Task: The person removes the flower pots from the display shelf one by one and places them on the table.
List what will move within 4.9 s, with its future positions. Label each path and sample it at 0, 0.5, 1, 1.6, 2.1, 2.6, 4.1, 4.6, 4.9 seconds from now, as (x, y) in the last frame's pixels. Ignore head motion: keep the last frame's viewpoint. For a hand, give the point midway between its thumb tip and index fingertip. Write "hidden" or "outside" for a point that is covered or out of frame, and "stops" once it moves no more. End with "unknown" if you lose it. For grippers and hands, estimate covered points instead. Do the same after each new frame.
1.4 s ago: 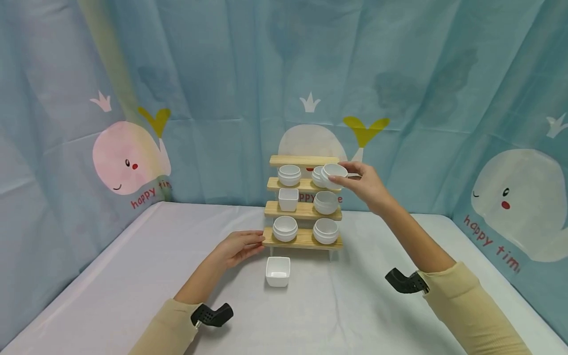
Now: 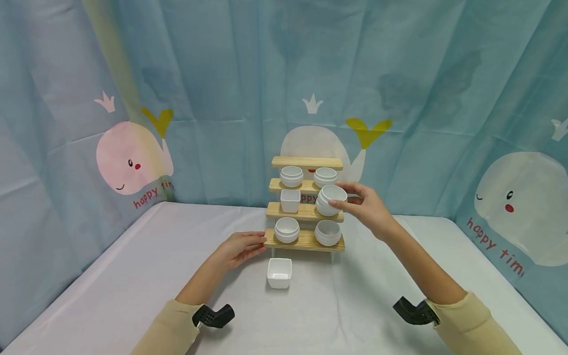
round white ceramic flower pot: (333, 197) (332, 206) (330, 216) (327, 226) (323, 234) (318, 242) (309, 262) (309, 268) (309, 272)
right hand: (328, 194) (327, 203) (324, 212) (321, 222) (317, 231) (312, 238) (303, 262) (303, 269) (304, 272)

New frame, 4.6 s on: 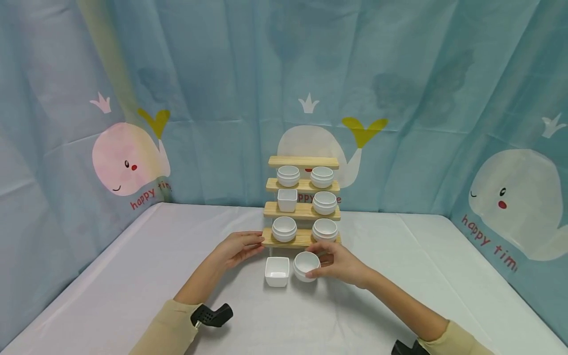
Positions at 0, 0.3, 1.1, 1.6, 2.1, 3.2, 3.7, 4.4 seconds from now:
right hand: (301, 267) (301, 270) (300, 273) (300, 274) (300, 272) (304, 262) (306, 258) (308, 250)

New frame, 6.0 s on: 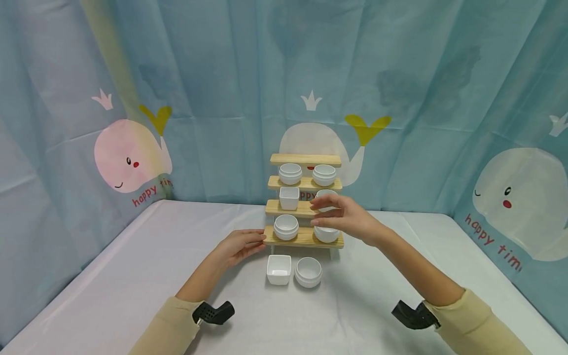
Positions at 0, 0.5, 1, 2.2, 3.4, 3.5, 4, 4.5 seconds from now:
right hand: (306, 215) (307, 204) (306, 194) (300, 180) (293, 171) (293, 170) (289, 169) (286, 168)

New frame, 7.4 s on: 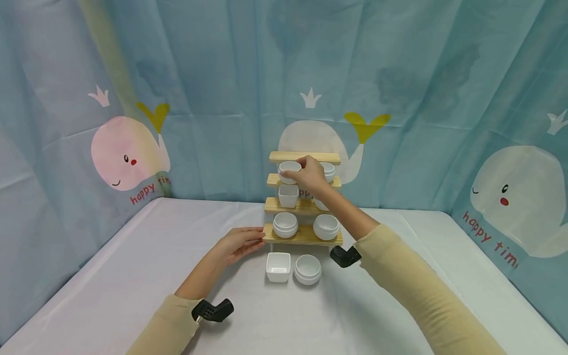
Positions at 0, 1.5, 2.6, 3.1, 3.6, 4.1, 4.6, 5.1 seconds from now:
round white ceramic flower pot: (289, 173) (294, 177) (296, 184) (300, 187) (303, 192) (306, 199) (310, 204) (315, 209)
right hand: (283, 168) (288, 173) (289, 182) (292, 186) (297, 189) (301, 197) (304, 200) (309, 206)

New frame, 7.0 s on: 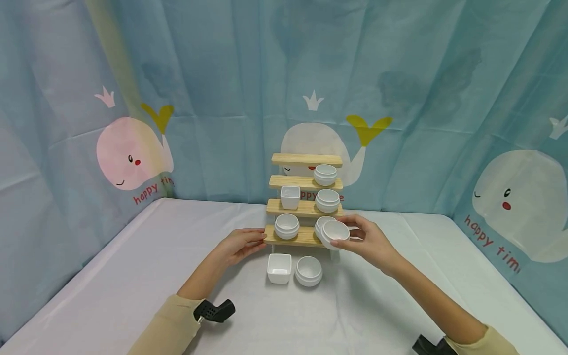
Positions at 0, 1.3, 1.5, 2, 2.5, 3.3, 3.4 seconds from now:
round white ceramic flower pot: (335, 235) (339, 246) (339, 248) (340, 254) (341, 259) (341, 265) (340, 266)
right hand: (330, 232) (334, 244) (335, 247) (335, 252) (335, 258) (335, 265) (334, 266)

